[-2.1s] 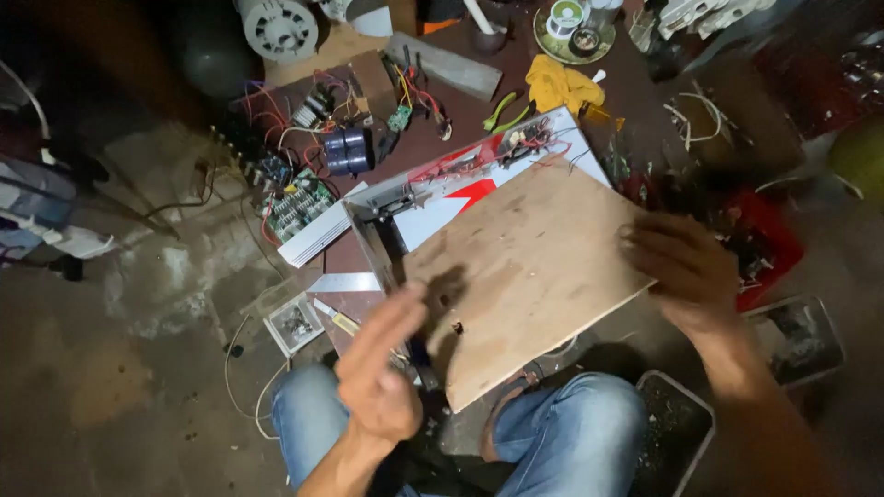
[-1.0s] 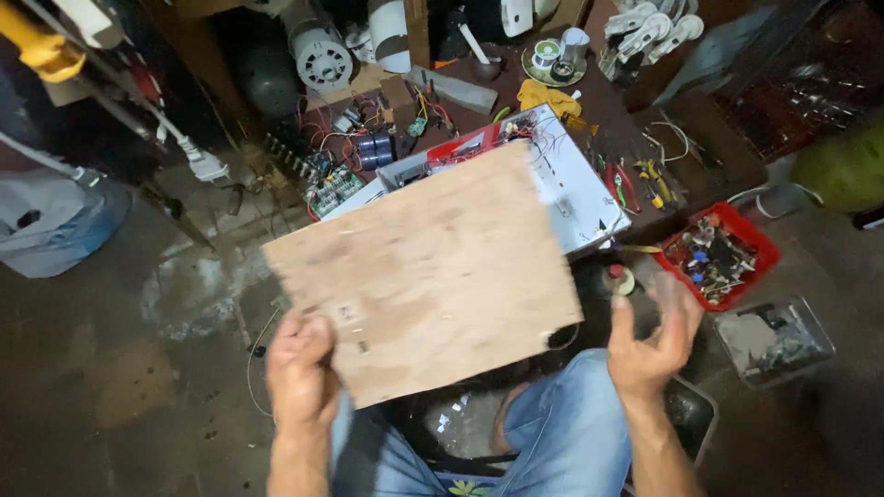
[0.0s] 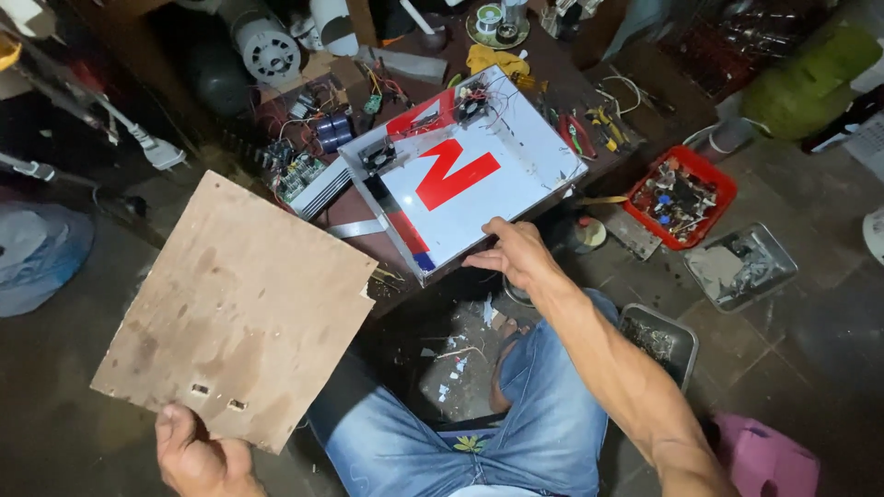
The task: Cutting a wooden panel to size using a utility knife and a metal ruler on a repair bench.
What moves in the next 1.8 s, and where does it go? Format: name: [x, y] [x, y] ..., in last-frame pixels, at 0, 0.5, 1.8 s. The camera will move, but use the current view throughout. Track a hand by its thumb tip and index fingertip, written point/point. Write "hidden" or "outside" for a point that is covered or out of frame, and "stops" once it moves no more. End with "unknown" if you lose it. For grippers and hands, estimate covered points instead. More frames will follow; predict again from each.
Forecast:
plywood panel: [238, 312] [376, 221] [295, 289]
white enclosure with red N: [463, 174] [481, 154] [468, 173]
left hand: [183, 410]/[195, 398] [283, 265]/[285, 257] [206, 331]/[208, 326]

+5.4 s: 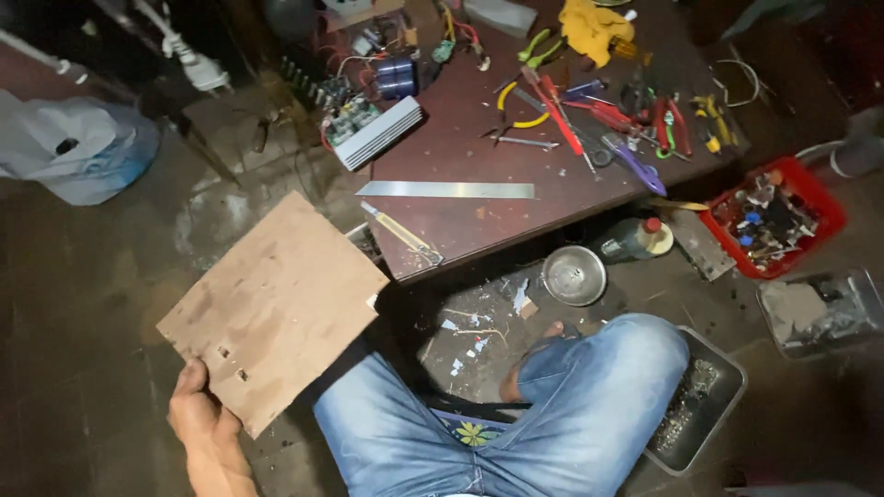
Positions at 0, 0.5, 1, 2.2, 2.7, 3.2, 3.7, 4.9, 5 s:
plywood panel: [274, 312] [315, 311] [315, 313] [291, 253] [318, 293] [405, 283] [402, 282] [397, 270] [397, 270]
yellow utility knife: [402, 233] [397, 222] [422, 194] [462, 222] [561, 171] [574, 124] [476, 196] [656, 99] [677, 110]
metal try square ruler: [449, 189] [449, 189] [449, 189] [463, 185] [556, 136] [590, 109] [594, 125] [615, 94] [613, 88]
left hand: [196, 360]/[201, 352] [222, 345]/[225, 339] [228, 348]/[229, 343] [198, 258]/[198, 256] [231, 319]/[230, 312] [327, 314]/[320, 309] [419, 213]/[409, 195] [427, 196]/[427, 187] [418, 190]/[421, 181]

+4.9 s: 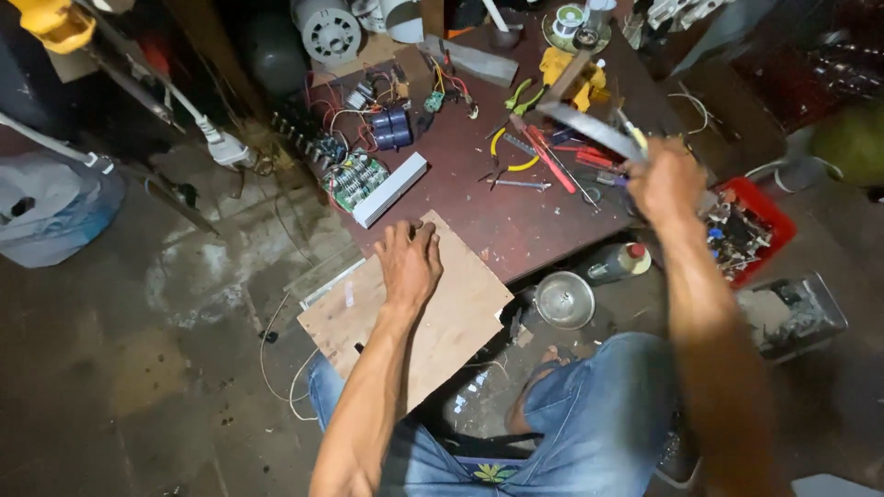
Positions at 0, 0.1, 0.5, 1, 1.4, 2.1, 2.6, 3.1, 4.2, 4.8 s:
yellow utility knife: [638, 137] [664, 149] [555, 292] [542, 331] [528, 298] [547, 327] [554, 311] [549, 307] [530, 268] [473, 233]
metal try square ruler: [608, 137] [613, 135] [524, 310] [500, 275] [463, 273] [470, 272] [475, 262] [478, 257] [474, 256] [462, 251]
left hand: [435, 238]/[434, 229] [428, 233]/[428, 224] [422, 301]/[439, 288] [476, 369]/[479, 368] [443, 278]/[422, 251] [458, 264]/[431, 233] [469, 263]/[431, 224] [477, 264]/[433, 222] stops
right hand: [635, 174]/[642, 154] [655, 167]/[658, 149] [575, 276]/[535, 276] [503, 335]/[508, 336] [504, 303]/[506, 310] [515, 325]/[517, 326] [524, 304]/[519, 297] [523, 299]/[518, 289] [533, 279]/[525, 287] [479, 245]/[476, 233]

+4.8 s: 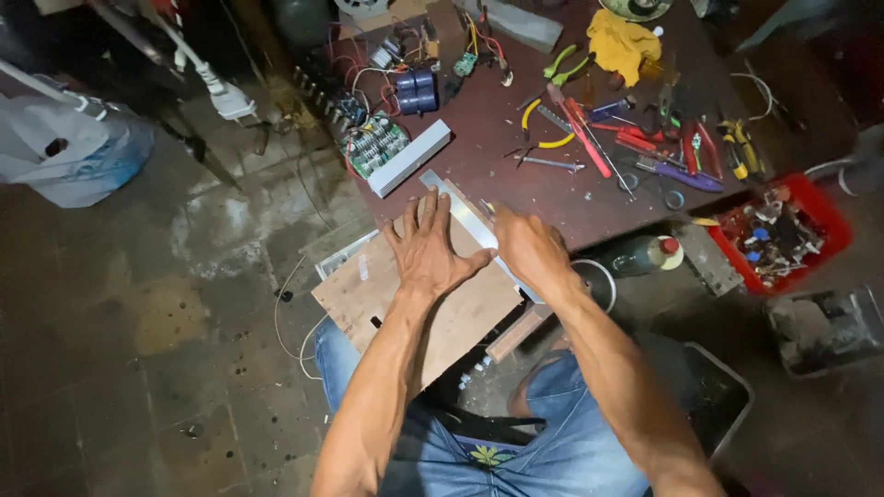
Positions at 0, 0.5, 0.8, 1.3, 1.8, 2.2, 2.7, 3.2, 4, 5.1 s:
yellow utility knife: [492, 213] [475, 202] [465, 195] [448, 185] hidden hidden hidden [457, 185] hidden hidden
metal try square ruler: [477, 232] [457, 210] [455, 208] [456, 209] [480, 232] [483, 232] [488, 244] [459, 210] [454, 206] [487, 238]
right hand: [497, 226]/[495, 212] [470, 202]/[476, 215] [466, 203]/[472, 215] [477, 218]/[482, 225] [517, 255]/[518, 249] [542, 284]/[535, 259] [567, 310]/[555, 270] [474, 213]/[468, 201] [468, 204]/[464, 211] [544, 291]/[539, 265]

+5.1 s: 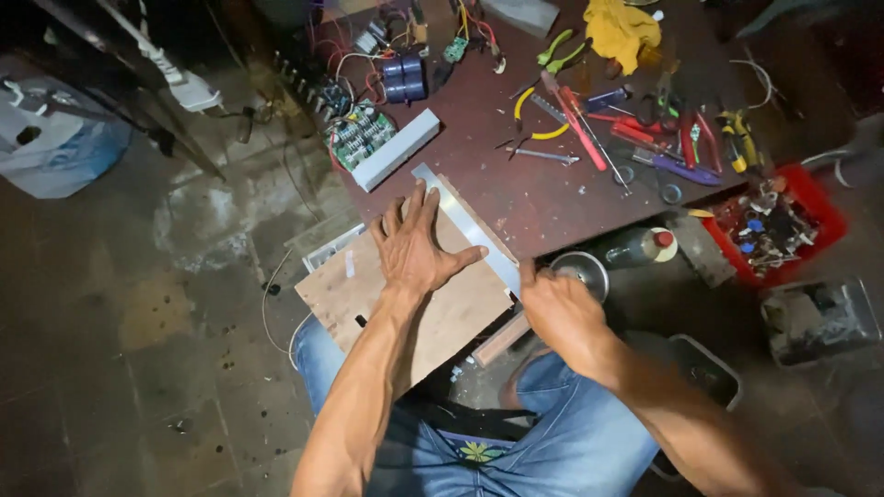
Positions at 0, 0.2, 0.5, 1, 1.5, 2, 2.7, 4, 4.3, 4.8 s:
plywood panel: [409, 287] [410, 286] [411, 287] [415, 292] [420, 301] [456, 331] [449, 379] [472, 341] [470, 330] [461, 347]
yellow utility knife: hidden hidden [592, 281] [569, 231] stops
metal try square ruler: [477, 235] [479, 238] [487, 243] [474, 230] [544, 169] [526, 165] [533, 131] [539, 138] stops
left hand: [485, 251]/[436, 193] [485, 252]/[437, 192] [487, 252]/[437, 193] [492, 252]/[438, 193] [478, 244]/[416, 200] [471, 245]/[429, 248] [452, 285]/[412, 292] [488, 288]/[435, 295] [461, 258]/[441, 281] [459, 271]/[454, 284]
right hand: [535, 290]/[530, 262] [555, 315]/[547, 290] [578, 301]/[578, 280] [500, 261]/[524, 249] [570, 201]/[573, 202] [540, 203]/[548, 191] [562, 170]/[555, 163] [513, 282]/[512, 295] [505, 279]/[506, 271] [490, 287]/[492, 259]

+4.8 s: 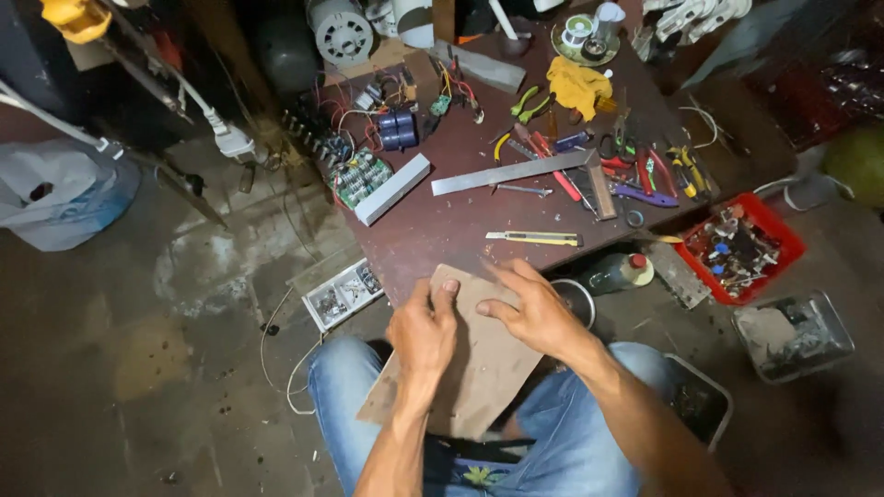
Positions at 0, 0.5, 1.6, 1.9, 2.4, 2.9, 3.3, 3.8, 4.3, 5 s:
plywood panel: [459, 356] [460, 366] [467, 359] [459, 356] [432, 342] [426, 320] [424, 320] [442, 306] stops
metal try square ruler: [514, 173] [514, 173] [514, 173] [514, 173] [514, 173] [514, 173] [514, 173] [514, 173] [512, 171] [506, 200]
thin plywood offcut strip: hidden hidden [477, 307] [474, 292] [567, 302] hidden hidden hidden hidden hidden
left hand: [453, 285]/[449, 299] [453, 285]/[454, 304] [435, 290]/[444, 315] [448, 289]/[451, 314] [364, 277]/[389, 303] [443, 228]/[412, 207] [371, 267]/[342, 266] [401, 252]/[388, 247] [432, 255]/[390, 243] [426, 252]/[397, 234]
right hand: [482, 300]/[482, 275] [471, 287]/[462, 277] [486, 328]/[480, 305] [463, 293]/[459, 284] [562, 228]/[548, 216] [516, 320]/[501, 315] [495, 358]/[482, 354] [515, 363]/[503, 363] [579, 197]/[600, 177] [575, 275]/[595, 276]

